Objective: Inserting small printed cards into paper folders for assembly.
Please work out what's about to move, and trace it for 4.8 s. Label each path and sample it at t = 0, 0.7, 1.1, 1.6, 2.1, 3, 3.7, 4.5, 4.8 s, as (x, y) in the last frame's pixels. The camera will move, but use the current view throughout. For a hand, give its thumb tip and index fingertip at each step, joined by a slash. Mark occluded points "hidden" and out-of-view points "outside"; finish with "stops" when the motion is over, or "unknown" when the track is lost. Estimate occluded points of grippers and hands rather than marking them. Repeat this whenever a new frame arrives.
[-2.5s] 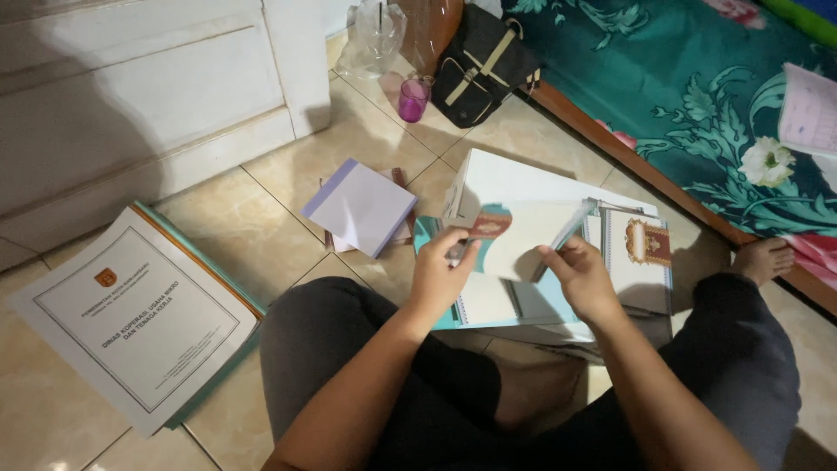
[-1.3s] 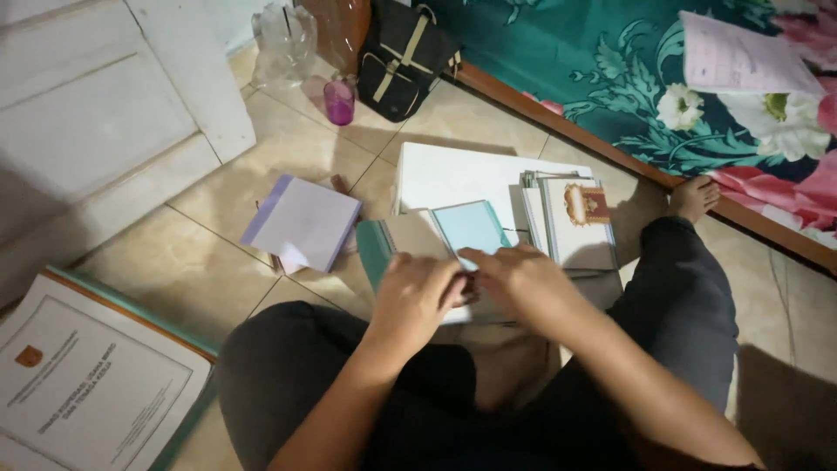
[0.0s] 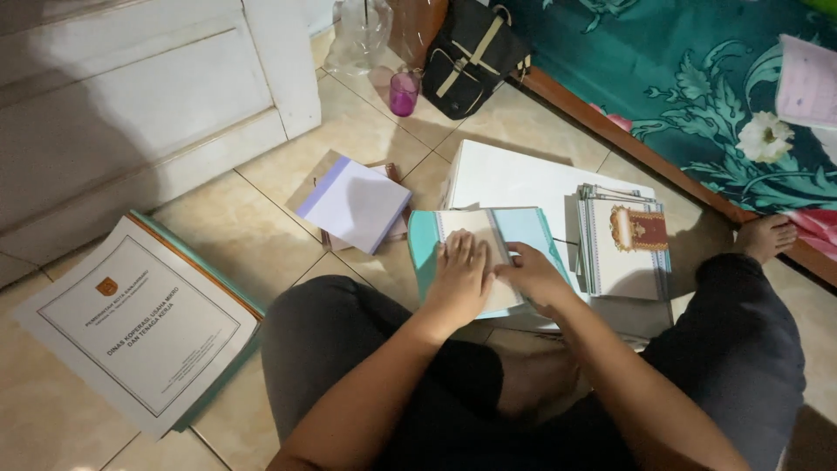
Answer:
cream and teal folding card with brown ornament: (476, 258) (497, 253) (501, 245) (623, 244) stops
cream and teal folding card with brown ornament: (526, 235) (526, 235) (526, 235) (526, 235) (503, 258) (464, 262) (468, 266) (476, 230) (476, 265)
left hand: (494, 272)/(484, 242) (480, 272)/(472, 250) (517, 294)/(503, 246) (514, 310)/(500, 266) (520, 296)/(502, 272) (475, 268)/(479, 239) (462, 269)/(472, 237) (453, 224)/(445, 217) (465, 266)/(457, 228)
right hand: (491, 267)/(503, 248) (504, 277)/(523, 251) (523, 252)/(522, 234) (633, 245)/(659, 232) (565, 257)/(572, 237) (491, 282)/(491, 257) (488, 288)/(503, 267) (538, 235)/(569, 207) (514, 266)/(511, 242)

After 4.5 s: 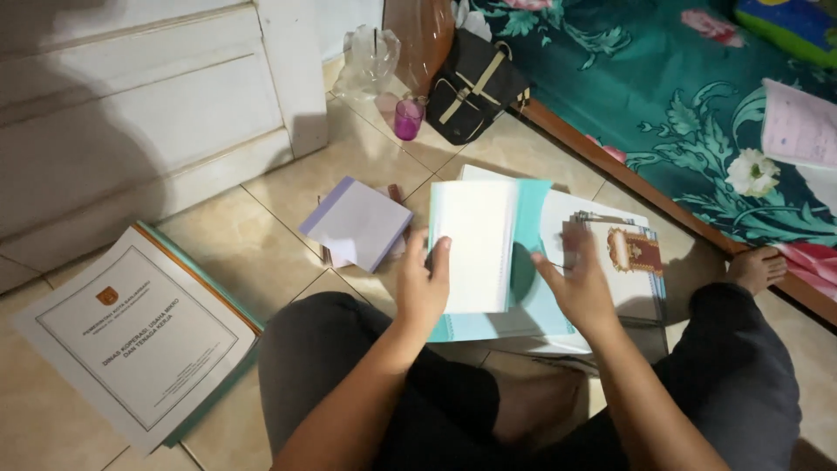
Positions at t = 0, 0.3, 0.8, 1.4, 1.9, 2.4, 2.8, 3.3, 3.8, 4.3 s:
cream and teal folding card with brown ornament: (476, 249) (476, 283) (477, 289) (525, 273) (615, 263) (608, 265) stops
cream and teal folding card with brown ornament: (513, 322) (513, 322) (513, 322) (513, 322) (513, 322) (488, 276) (465, 278) (474, 283) (467, 278) (459, 280)
left hand: (453, 244)/(445, 237) (464, 286)/(457, 248) (498, 361)/(489, 294) (503, 286)/(510, 264) (504, 312)/(501, 284) (506, 313)/(501, 286) (485, 268)/(465, 238) (478, 296)/(473, 265) (478, 307)/(477, 300) (469, 295)/(466, 263)
right hand: (535, 256)/(565, 230) (512, 286)/(509, 264) (512, 274)/(493, 263) (545, 283)/(541, 278) (621, 269)/(646, 258) (550, 291)/(555, 275) (495, 302)/(492, 288) (488, 291)/(511, 267) (495, 268)/(486, 281) (483, 273)/(485, 250)

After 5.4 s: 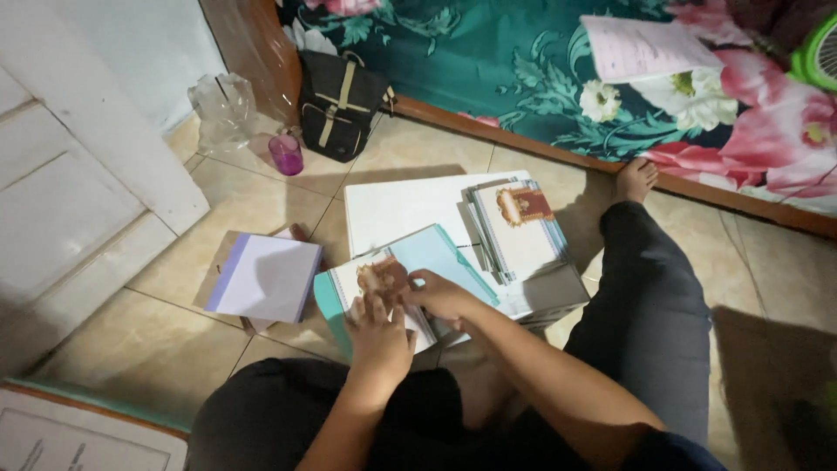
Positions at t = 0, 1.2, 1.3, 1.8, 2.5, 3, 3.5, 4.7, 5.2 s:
cream and teal folding card with brown ornament: (382, 294) (519, 233) (519, 233) (519, 233) (519, 233) (519, 233) (519, 233) (519, 233) hidden
cream and teal folding card with brown ornament: (438, 259) (399, 290) (402, 292) (370, 309) (380, 304) (421, 278) (356, 322) (413, 244) (528, 225)
left hand: (416, 332)/(395, 303) (440, 326)/(419, 301) (426, 319)/(415, 303) (378, 286)/(361, 270) (386, 309)/(380, 279) (404, 321)/(391, 298) (331, 293)/(319, 263) (384, 296)/(365, 267) (430, 318)/(418, 290)
right hand: (404, 303)/(412, 282) (455, 284)/(466, 261) (454, 279)/(456, 262) (401, 321)/(403, 308) (416, 324)/(427, 308) (457, 272)/(459, 259) (390, 348)/(391, 310) (461, 261)/(460, 243) (541, 232)/(558, 214)

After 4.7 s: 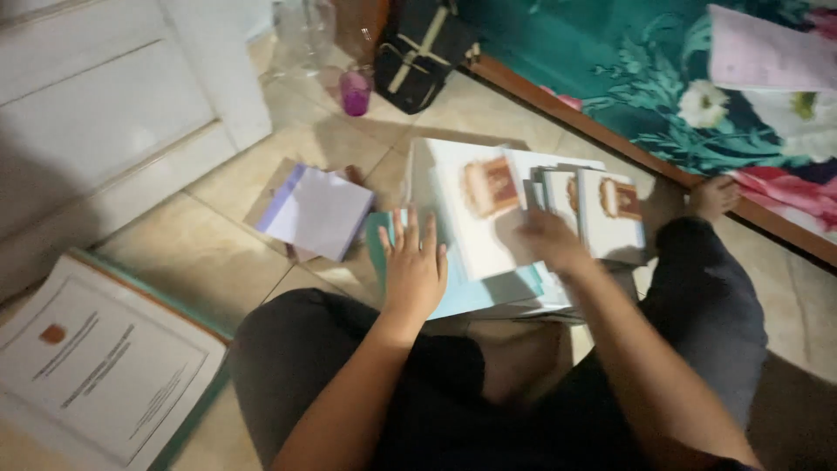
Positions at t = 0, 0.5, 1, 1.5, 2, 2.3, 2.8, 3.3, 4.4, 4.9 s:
cream and teal folding card with brown ornament: (484, 209) (601, 221) (605, 222) (605, 222) (605, 222) (605, 222) (605, 222) (605, 222) (605, 222) hidden
cream and teal folding card with brown ornament: (464, 288) (464, 288) (451, 257) (431, 260) (408, 266) (414, 265) (417, 262) (414, 260) (429, 256) (589, 215)
left hand: (444, 252)/(433, 219) (483, 285)/(476, 256) (479, 287)/(471, 256) (479, 286)/(469, 258) (445, 271)/(444, 240) (450, 271)/(446, 241) (443, 269)/(442, 234) (457, 280)/(456, 288) (435, 267)/(430, 226) (477, 287)/(473, 257)
right hand: (525, 239)/(526, 221) (610, 232)/(634, 218) (527, 256)/(535, 241) (514, 248)/(520, 242) (471, 274)/(467, 259) (452, 248)/(453, 219) (464, 270)/(481, 247) (487, 242)/(459, 253) (462, 270)/(477, 245) (616, 227)/(628, 213)

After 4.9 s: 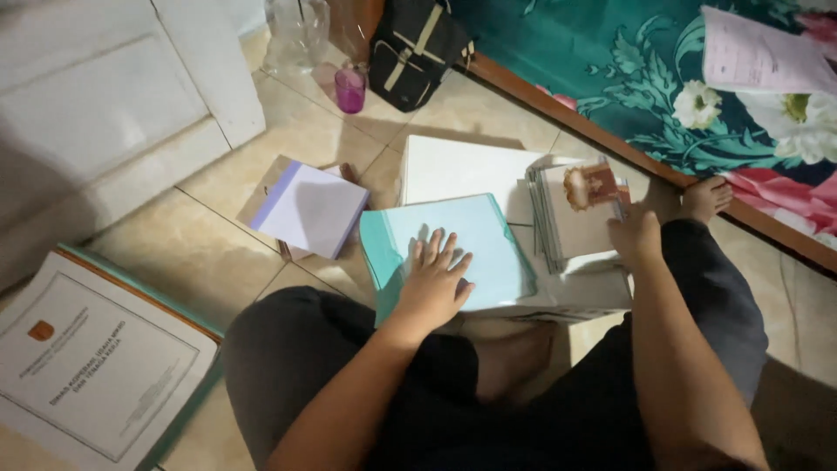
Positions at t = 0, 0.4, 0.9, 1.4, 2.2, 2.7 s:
cream and teal folding card with brown ornament: (451, 251) (451, 251) (421, 261) (405, 278) (406, 273) (384, 269)
left hand: (472, 285)/(467, 254) (479, 285)/(462, 249) (459, 278)/(454, 257) (439, 263)/(432, 236) (436, 264)/(433, 227) (432, 282)/(430, 273)
right hand: (609, 221)/(620, 206) (512, 250)/(540, 245) (490, 268)/(474, 253) (447, 274)/(442, 245) (459, 275)/(477, 242) (450, 265)/(442, 253)

